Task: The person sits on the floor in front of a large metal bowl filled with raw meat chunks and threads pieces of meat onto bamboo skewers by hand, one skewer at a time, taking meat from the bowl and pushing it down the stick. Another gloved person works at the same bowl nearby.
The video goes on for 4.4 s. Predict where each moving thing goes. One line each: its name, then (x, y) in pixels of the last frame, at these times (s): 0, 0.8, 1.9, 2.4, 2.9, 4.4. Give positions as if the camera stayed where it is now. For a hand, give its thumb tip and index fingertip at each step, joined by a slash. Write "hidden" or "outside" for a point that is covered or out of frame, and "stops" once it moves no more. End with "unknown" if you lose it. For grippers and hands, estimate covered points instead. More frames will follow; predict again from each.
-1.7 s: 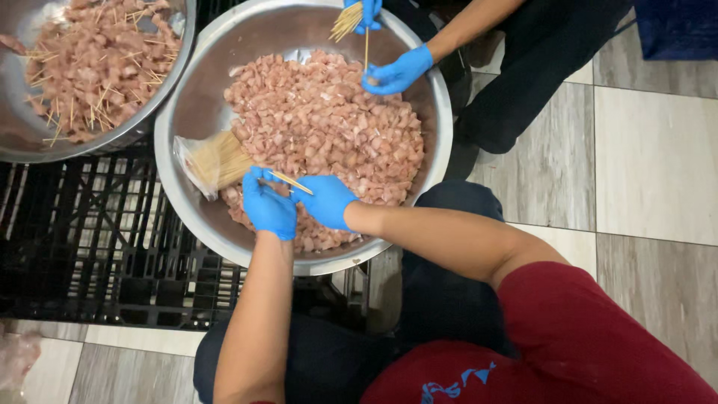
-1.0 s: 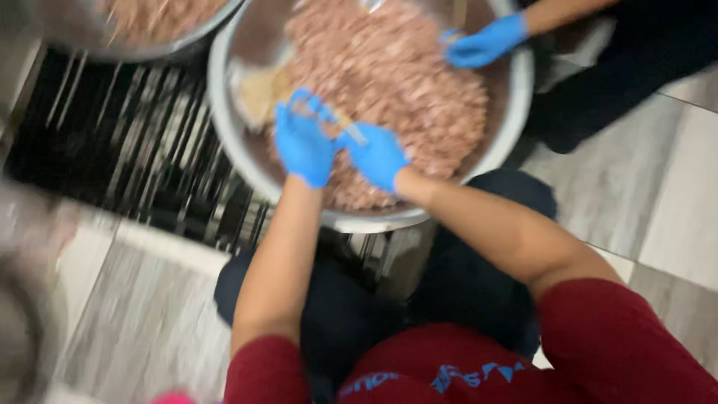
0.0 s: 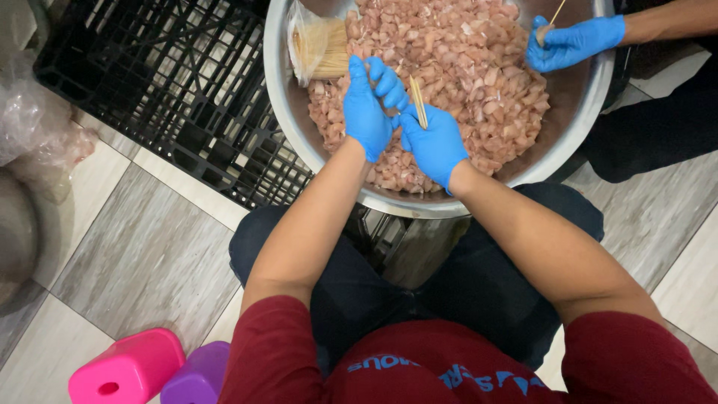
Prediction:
bunch of bamboo skewers: (418, 103) (421, 107) (448, 107) (448, 103) (425, 96) (432, 91)
bamboo skewer with meat: (387, 103) (396, 114) hidden hidden (403, 97) (399, 109)
left hand: (352, 55)/(374, 80) (379, 78)/(390, 98) (362, 160)/(364, 155) (368, 146)/(361, 147) (358, 66)/(389, 67) (370, 103)/(376, 95)
right hand: (404, 117)/(397, 125) (405, 121)/(401, 132) (428, 100)/(425, 113) (431, 98)/(428, 108) (430, 111)/(427, 116) (436, 108)/(434, 113)

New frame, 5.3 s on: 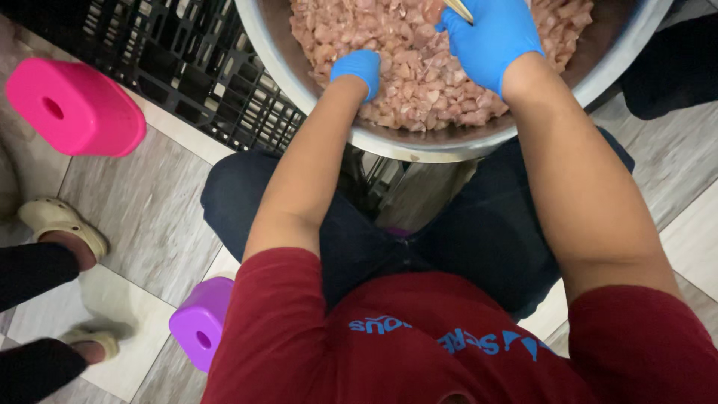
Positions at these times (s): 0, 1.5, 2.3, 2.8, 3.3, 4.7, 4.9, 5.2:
bunch of bamboo skewers: (459, 9) outside outside outside outside hidden hidden outside
bamboo skewer with meat: hidden outside (382, 1) (389, 1) (391, 8) hidden hidden hidden
left hand: (375, 88)/(374, 68) outside outside outside outside (396, 82)/(394, 72) (400, 76)/(395, 69) (414, 45)/(402, 43)
right hand: (447, 18)/(448, 25) (424, 21)/(418, 34) (411, 24)/(405, 44) (405, 16)/(403, 42) (407, 22)/(402, 36) unknown

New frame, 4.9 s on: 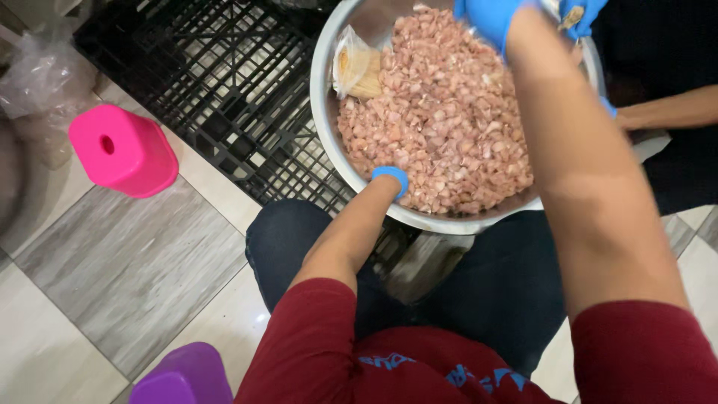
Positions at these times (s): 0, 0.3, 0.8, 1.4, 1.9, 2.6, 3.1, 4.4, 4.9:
bunch of bamboo skewers: hidden (483, 94) (459, 130) (449, 146) (457, 146) (471, 144) (469, 150) (469, 148) (483, 130)
bamboo skewer with meat: hidden hidden (453, 129) (432, 153) (424, 144) (431, 144) (434, 153) hidden (461, 124)
pale raw meat chunk: hidden hidden (412, 142) (413, 137) (398, 131) (405, 128) (410, 141) hidden (456, 117)
left hand: (406, 179)/(402, 174) (422, 158)/(410, 156) (402, 138)/(407, 135) (416, 143)/(414, 128) (401, 132)/(404, 124) (403, 130)/(415, 131) (415, 143)/(424, 148) (409, 191)/(416, 182) (410, 140)/(414, 144)
right hand: outside/(455, 15) (477, 106)/(479, 114) (459, 146)/(453, 149) (444, 165)/(435, 167) (452, 163)/(448, 161) (459, 157)/(453, 155) (461, 161)/(459, 165) (454, 139)/(446, 150) (468, 135)/(461, 146)

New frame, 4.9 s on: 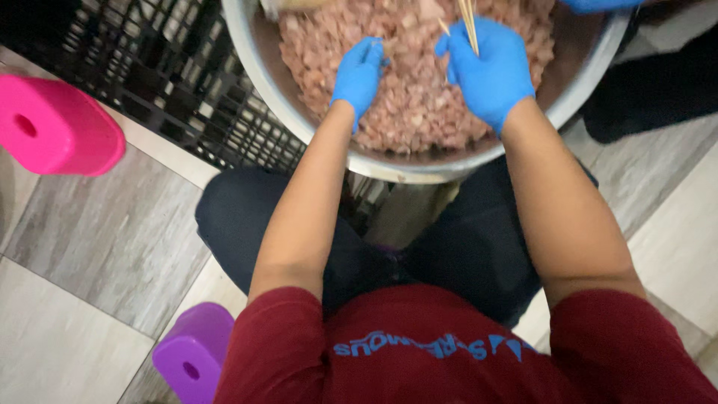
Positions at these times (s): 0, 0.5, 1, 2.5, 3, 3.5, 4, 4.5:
bunch of bamboo skewers: (469, 25) (447, 38) (458, 34) (406, 80) (435, 71) (448, 57) (461, 43) (450, 32)
bamboo skewer with meat: (439, 20) (409, 32) (417, 38) hidden hidden hidden (420, 37) (408, 40)
pale raw meat chunk: (431, 10) (409, 35) (418, 38) hidden hidden hidden hidden (428, 42)
left hand: (380, 50)/(388, 53) (350, 9)/(371, 12) (378, 22)/(393, 29) unknown
right hand: (449, 37)/(441, 54) (438, 57)/(433, 57) (451, 57)/(444, 57) (391, 79)/(388, 90) (420, 69)/(415, 78) (440, 59)/(434, 66) (446, 53)/(442, 57) (444, 54)/(446, 61)

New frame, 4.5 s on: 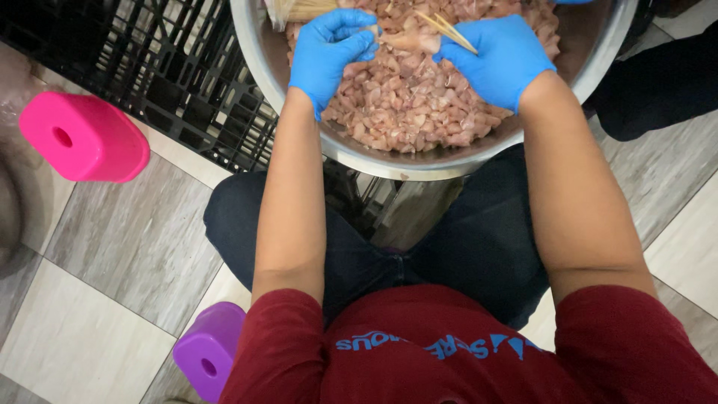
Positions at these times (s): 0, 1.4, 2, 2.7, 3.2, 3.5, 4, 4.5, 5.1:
bunch of bamboo skewers: (449, 31) (448, 34) outside (412, 17) (423, 20) (439, 15) (427, 30) (413, 37) (412, 34)
bamboo skewer with meat: hidden hidden hidden (399, 15) (401, 27) (403, 19) (392, 34) (379, 40) (383, 36)
pink raw meat chunk: hidden hidden hidden (365, 11) (361, 8) (361, 20) (354, 5) (347, 10) (355, 10)
left hand: (366, 36)/(369, 20) (365, 22)/(366, 9) (396, 115)/(394, 113) (367, 16)/outside (376, 9)/(379, 3) outside/(374, 4) (345, 7)/outside (340, 7)/outside (350, 14)/outside
right hand: (443, 53)/(447, 59) (454, 63)/(453, 76) outside (415, 40)/(422, 42) (417, 40)/(418, 47) (428, 35)/(433, 38) (420, 51)/(412, 59) (406, 59)/(397, 67) (404, 53)/(395, 59)

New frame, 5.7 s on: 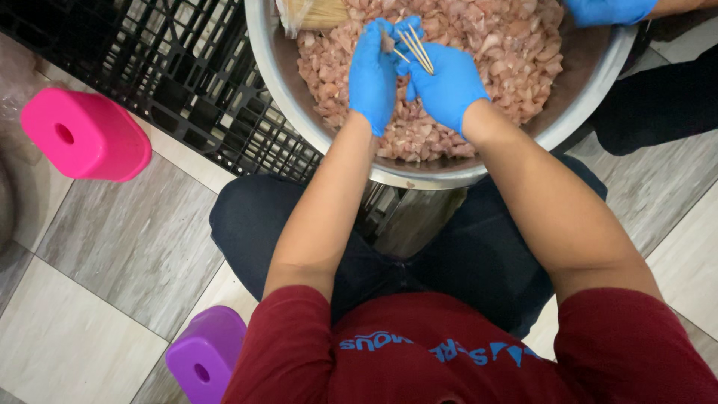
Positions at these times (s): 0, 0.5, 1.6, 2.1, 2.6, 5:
bunch of bamboo skewers: (416, 49) hidden (480, 36) (437, 47) (447, 38) hidden
bamboo skewer with meat: (399, 54) hidden hidden (407, 51) (415, 42) hidden
pink raw meat chunk: (386, 43) hidden hidden (415, 54) (422, 47) hidden
left hand: (373, 29)/(390, 32) (384, 45)/(402, 47) (388, 47)/(402, 45) (369, 27)/(381, 17) (375, 30)/(397, 29) (386, 135)/(385, 132)
right hand: (412, 67)/(404, 71) (424, 63)/(417, 75) (464, 36)/(455, 44) (436, 64)/(429, 72) (444, 54)/(436, 62) (450, 72)/(454, 83)

